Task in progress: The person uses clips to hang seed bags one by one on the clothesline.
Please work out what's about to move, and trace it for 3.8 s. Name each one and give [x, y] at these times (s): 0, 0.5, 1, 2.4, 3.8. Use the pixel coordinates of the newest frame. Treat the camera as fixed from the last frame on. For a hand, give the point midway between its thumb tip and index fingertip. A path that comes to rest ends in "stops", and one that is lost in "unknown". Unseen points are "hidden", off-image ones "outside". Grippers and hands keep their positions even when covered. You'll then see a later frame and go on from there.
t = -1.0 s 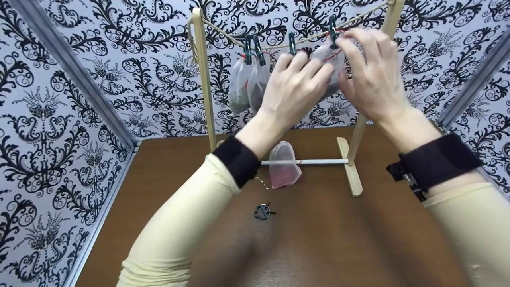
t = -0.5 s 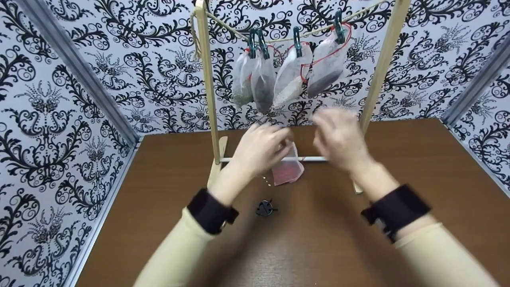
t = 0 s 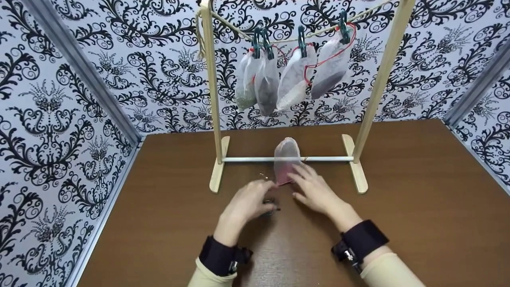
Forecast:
mesh bag with pink seeds: [287, 162] [289, 178] [284, 197] stops
dark green clip: [270, 204] [267, 209] [262, 197] [292, 203] [306, 197]
left hand: [277, 199] [269, 210] [267, 201] [290, 203] [278, 192]
right hand: [294, 186] [293, 205] [288, 217] [302, 203] [315, 195]

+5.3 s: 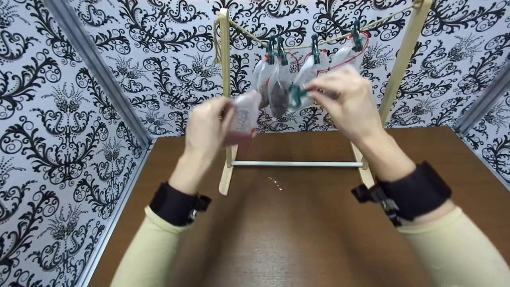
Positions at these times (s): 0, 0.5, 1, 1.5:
mesh bag with pink seeds: [243, 118] [238, 75] [247, 70] [248, 71]
dark green clip: [296, 95] [277, 43] [268, 38] [263, 43]
left hand: [233, 109] [228, 62] [239, 49] [246, 51]
right hand: [307, 93] [286, 40] [275, 34] [265, 43]

